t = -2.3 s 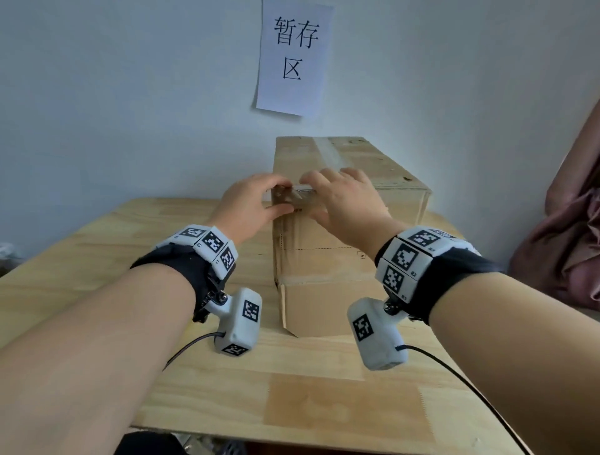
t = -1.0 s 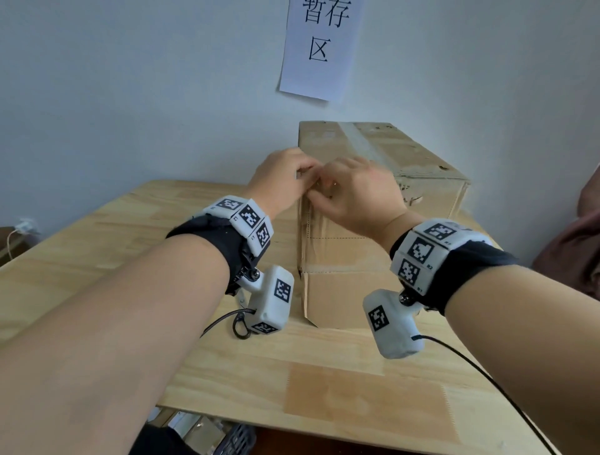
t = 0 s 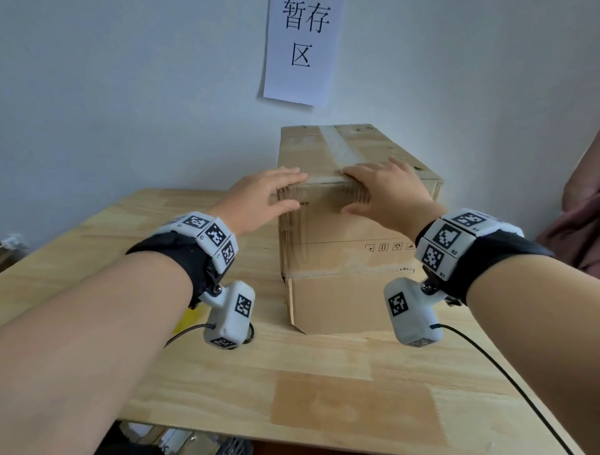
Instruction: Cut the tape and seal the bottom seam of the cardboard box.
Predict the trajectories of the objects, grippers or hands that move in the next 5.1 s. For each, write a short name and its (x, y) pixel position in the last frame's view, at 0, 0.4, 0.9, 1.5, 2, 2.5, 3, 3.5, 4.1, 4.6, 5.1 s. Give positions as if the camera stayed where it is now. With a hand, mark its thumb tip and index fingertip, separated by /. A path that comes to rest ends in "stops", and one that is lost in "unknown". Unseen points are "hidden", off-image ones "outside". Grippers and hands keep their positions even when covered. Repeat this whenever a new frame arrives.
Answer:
left hand: (300, 200)/(305, 178) (339, 184)/(331, 174) (345, 180)/(330, 178) (346, 192)/(330, 179) (374, 199)/(348, 177) (400, 207)/(374, 176) (421, 195)/(379, 181) (454, 197)/(406, 170) (461, 192)/(425, 172) (457, 189)/(424, 176) (432, 196)/(413, 168)
right hand: (339, 207)/(342, 168) (355, 202)/(357, 183) (347, 184)/(356, 168) (350, 212)/(351, 169) (394, 212)/(391, 171) (414, 198)/(411, 157) (440, 209)/(467, 159) (441, 215)/(452, 195) (467, 210)/(463, 217) (470, 222)/(457, 212) (462, 200)/(458, 198)

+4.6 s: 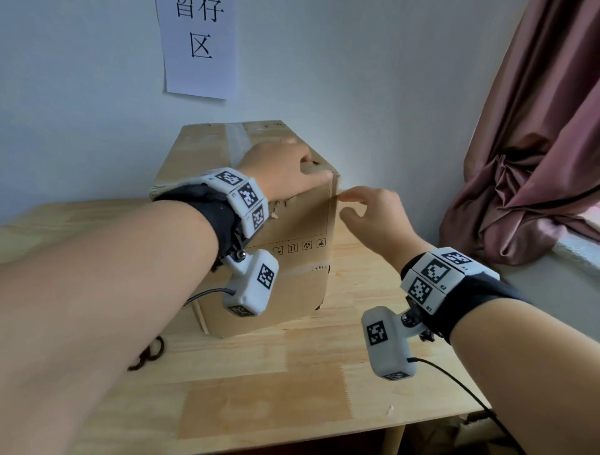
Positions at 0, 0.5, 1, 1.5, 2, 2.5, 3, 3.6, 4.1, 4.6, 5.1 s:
left hand: (331, 173)/(308, 164) (307, 183)/(295, 157) (305, 182)/(294, 156) (306, 182)/(295, 157) (304, 183)/(294, 156) (299, 170)/(298, 156) (252, 191)/(241, 170) (189, 196)/(187, 165) (172, 189)/(172, 173) (152, 193)/(162, 181) (180, 177)/(187, 198)
right hand: (348, 205)/(339, 196) (339, 184)/(336, 182) (328, 177)/(316, 160) (326, 185)/(318, 164) (321, 205)/(320, 216) (327, 179)/(318, 196) (324, 163)/(322, 151) (271, 161)/(306, 146) (304, 178)/(325, 157) (272, 163)/(282, 166) (294, 161)/(337, 187)

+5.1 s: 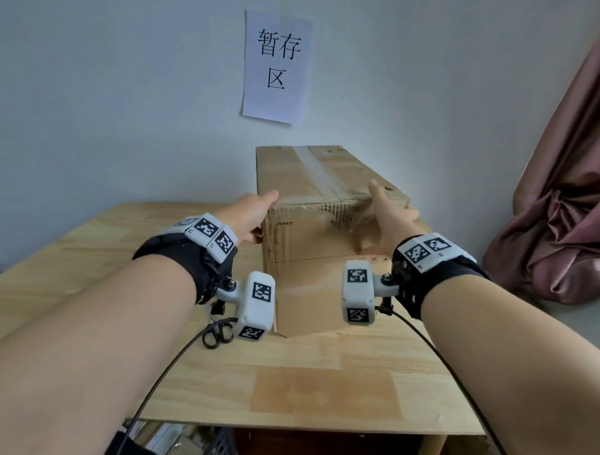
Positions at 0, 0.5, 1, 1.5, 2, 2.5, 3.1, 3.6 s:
brown KANS cardboard box: (328, 238) (320, 202) (313, 237) (316, 237) (320, 241) (332, 171) (330, 227) (300, 208)
left hand: (277, 193)/(274, 209) (314, 213)/(279, 243) (294, 224)/(280, 218) (254, 196)/(227, 196) (258, 199)/(227, 208) (253, 194)/(243, 200) (272, 208)/(243, 168) (243, 192)/(228, 164)
right hand: (369, 186)/(400, 211) (346, 180)/(388, 163) (408, 240)/(392, 218) (369, 212)/(405, 205) (367, 201)/(419, 211) (396, 187)/(433, 186) (378, 210)/(428, 176) (354, 205)/(378, 168)

